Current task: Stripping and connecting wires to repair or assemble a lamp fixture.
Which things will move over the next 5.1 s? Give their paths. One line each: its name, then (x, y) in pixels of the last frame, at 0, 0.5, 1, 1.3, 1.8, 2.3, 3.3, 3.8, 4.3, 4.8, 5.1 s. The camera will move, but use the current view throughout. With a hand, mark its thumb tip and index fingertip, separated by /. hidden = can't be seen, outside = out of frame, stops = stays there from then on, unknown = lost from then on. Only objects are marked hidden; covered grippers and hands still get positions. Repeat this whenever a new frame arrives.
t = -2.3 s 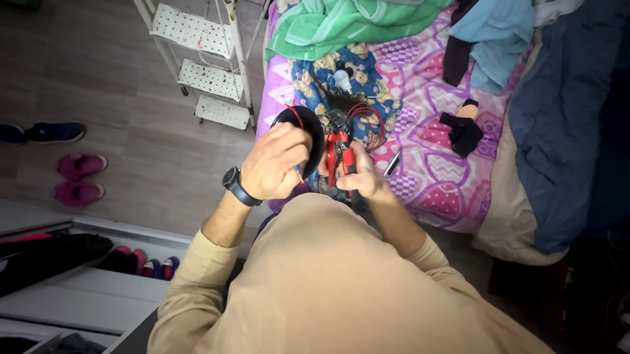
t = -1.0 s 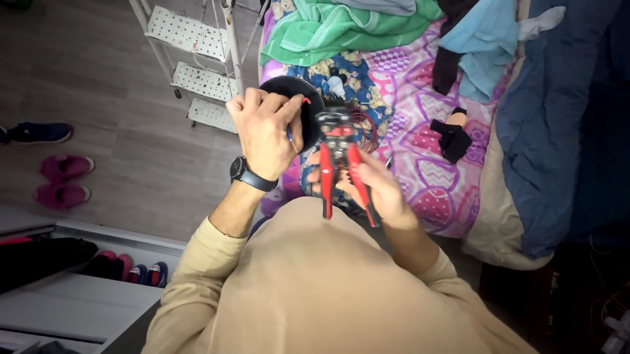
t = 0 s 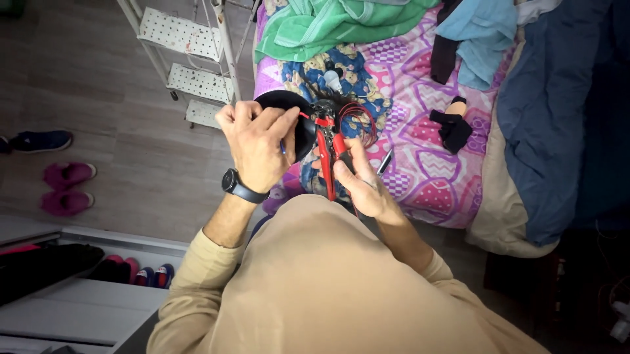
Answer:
black conical lamp cover with wires: (287, 123) (287, 135) (290, 137) (294, 132) (295, 130) (296, 127) (295, 117) (297, 123) stops
red and black wire stripper: (329, 140) (322, 152) (322, 155) (324, 156) (323, 155) (322, 155) (327, 143) (328, 148) (325, 147) stops
left hand: (292, 122)/(297, 109) (293, 133)/(293, 129) (297, 141)/(295, 135) (297, 138)/(296, 135) (296, 135)/(297, 135) (296, 131)/(304, 107) (299, 130)/(302, 117) (299, 136)/(293, 131) (301, 137)/(292, 134) stops
right hand: (337, 163)/(328, 145) (335, 169)/(325, 154) (322, 191)/(313, 176) (328, 192)/(312, 172) (328, 191)/(311, 171) (326, 189)/(310, 160) (331, 183)/(315, 159) (334, 185)/(318, 169) (334, 189)/(315, 161) (326, 193)/(312, 165) (325, 191)/(313, 168)

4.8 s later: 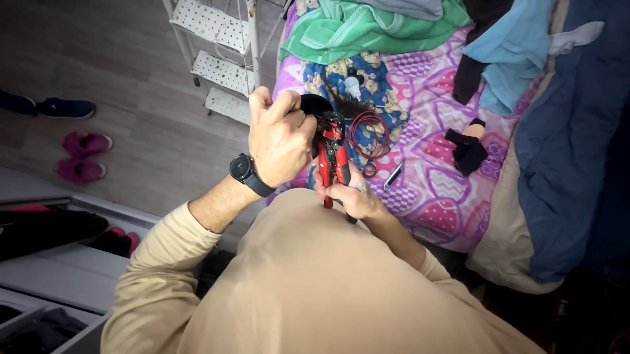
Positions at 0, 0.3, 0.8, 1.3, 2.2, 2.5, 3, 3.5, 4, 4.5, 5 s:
black conical lamp cover with wires: (310, 120) (308, 122) (307, 122) (309, 121) (287, 151) (296, 159) (300, 178) (286, 155) (293, 166) (292, 174) (292, 179)
red and black wire stripper: (332, 150) (332, 150) (331, 150) (336, 147) hidden hidden (366, 129) (366, 129) (366, 129) (356, 123) (371, 127)
left hand: (312, 139)/(303, 133) (313, 137)/(304, 130) (311, 134)/(313, 114) (311, 129)/(313, 115) (291, 144)/(298, 141) (295, 155)/(298, 156) (300, 181)/(305, 181) (293, 160)/(296, 154) (298, 164)/(299, 158) (299, 173)/(299, 166) (297, 177)/(298, 172)
right hand: (329, 192)/(318, 163) (328, 190)/(318, 166) (330, 191)/(314, 164) (336, 193)/(316, 161) (347, 148)/(359, 143) (320, 149)/(319, 135) (328, 182)/(335, 182) (363, 171)/(357, 169) (350, 154)/(361, 153) (335, 140)/(350, 133) (367, 137)/(370, 143)

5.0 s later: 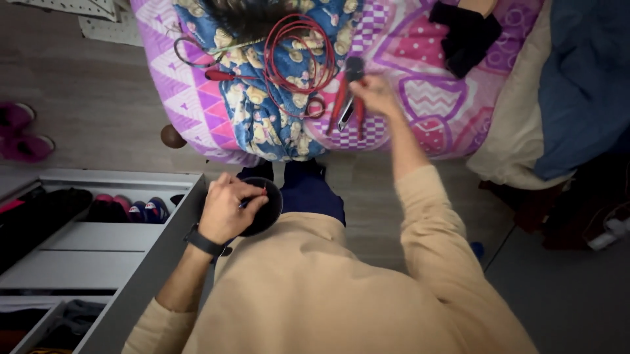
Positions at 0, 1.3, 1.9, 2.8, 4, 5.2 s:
red and black wire stripper: (350, 93) (400, 41) stops
coil of red wire: (299, 54) (313, 54) (327, 57) (416, 82) (265, 25) (338, 27)
blue teddy-bear print cloth: (271, 64) (271, 64) (271, 64) (271, 64) (269, 61) (287, 72)
right hand: (359, 81)/(365, 85) (344, 78)/(351, 80) (329, 74)/(346, 83) (422, 95)/(413, 97) (241, 90)/(258, 70) (375, 25)/(371, 31)

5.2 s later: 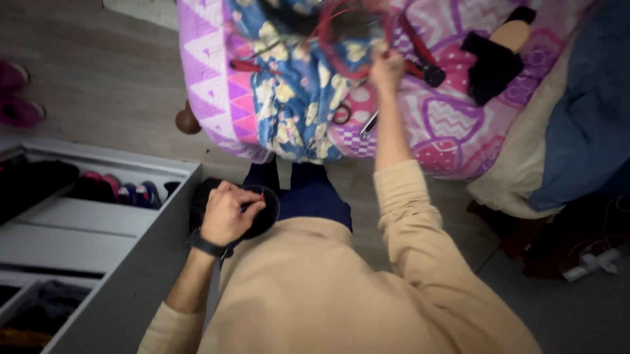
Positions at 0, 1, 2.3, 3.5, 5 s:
black conical lamp cover with wires: (255, 210) (255, 202) (307, 160) (306, 156) (300, 163)
coil of red wire: (355, 34) outside stops
blue teddy-bear print cloth: (295, 74) (312, 63) (344, 2) stops
left hand: (263, 202)/(261, 195) (261, 197)/(259, 191) (313, 154)/(311, 147) (312, 151)/(312, 146) (302, 159)/(305, 155)
right hand: (386, 38)/(381, 43) (286, 126)/(295, 124) (376, 142)/(379, 140) (334, 156)/(326, 124) (320, 161)/(324, 156)

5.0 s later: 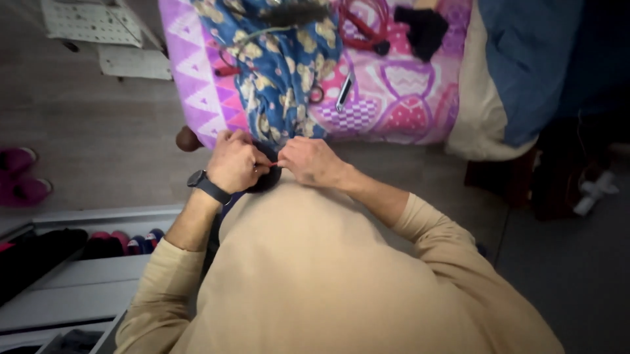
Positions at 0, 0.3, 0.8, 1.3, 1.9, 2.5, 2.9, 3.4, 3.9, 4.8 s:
black conical lamp cover with wires: (262, 171) (259, 157) (258, 175) (206, 163) outside outside outside outside hidden outside
roll of red tape: (315, 94) (322, 97) (330, 100) (330, 125) (135, 79) outside outside hidden hidden hidden
left hand: (263, 168)/(266, 164) (262, 180)/(264, 179) (258, 173)/(259, 165) (204, 152)/(203, 149) outside outside outside outside unknown
right hand: (279, 166)/(282, 161) (303, 128)/(307, 115) (330, 115)/(330, 105) (327, 110)/(331, 114) (198, 83)/(197, 78) (32, 62)/(49, 40) outside outside unknown

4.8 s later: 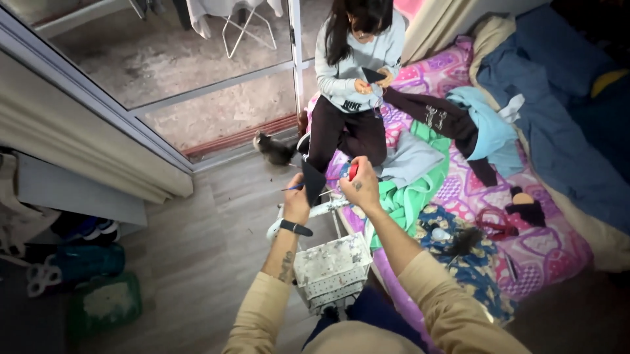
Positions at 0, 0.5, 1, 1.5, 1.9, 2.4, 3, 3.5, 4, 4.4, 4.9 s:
black conical lamp cover with wires: (312, 182) (309, 195) (336, 186) (324, 233) (402, 276) (401, 309) (437, 340) (424, 325) (425, 302) stops
roll of red tape: (353, 171) (384, 168) (446, 238) (500, 300) (539, 345) (577, 324) (560, 294) stops
white light bulb: (440, 235) (440, 235) (440, 235) (440, 235) (440, 235) (440, 235) (440, 235) (440, 235) (467, 281) (514, 261) (514, 261)
left hand: (311, 176)/(315, 173) (307, 193)/(303, 180) (326, 192)/(334, 177) (385, 261)/(396, 247) (406, 276)/(411, 257) (396, 299)/(402, 290) (441, 337)/(442, 332) (420, 322)/(426, 318) (422, 298)/(427, 293) stops
right hand: (346, 174)/(354, 160) (361, 176)/(369, 166) (319, 202)/(333, 186) (347, 218)/(353, 207) (453, 329)/(467, 327) (518, 317)/(533, 316) (444, 341)/(444, 335) (471, 269)/(476, 261) (479, 287)/(487, 275) (466, 262)/(471, 256) (481, 257)/(484, 252)

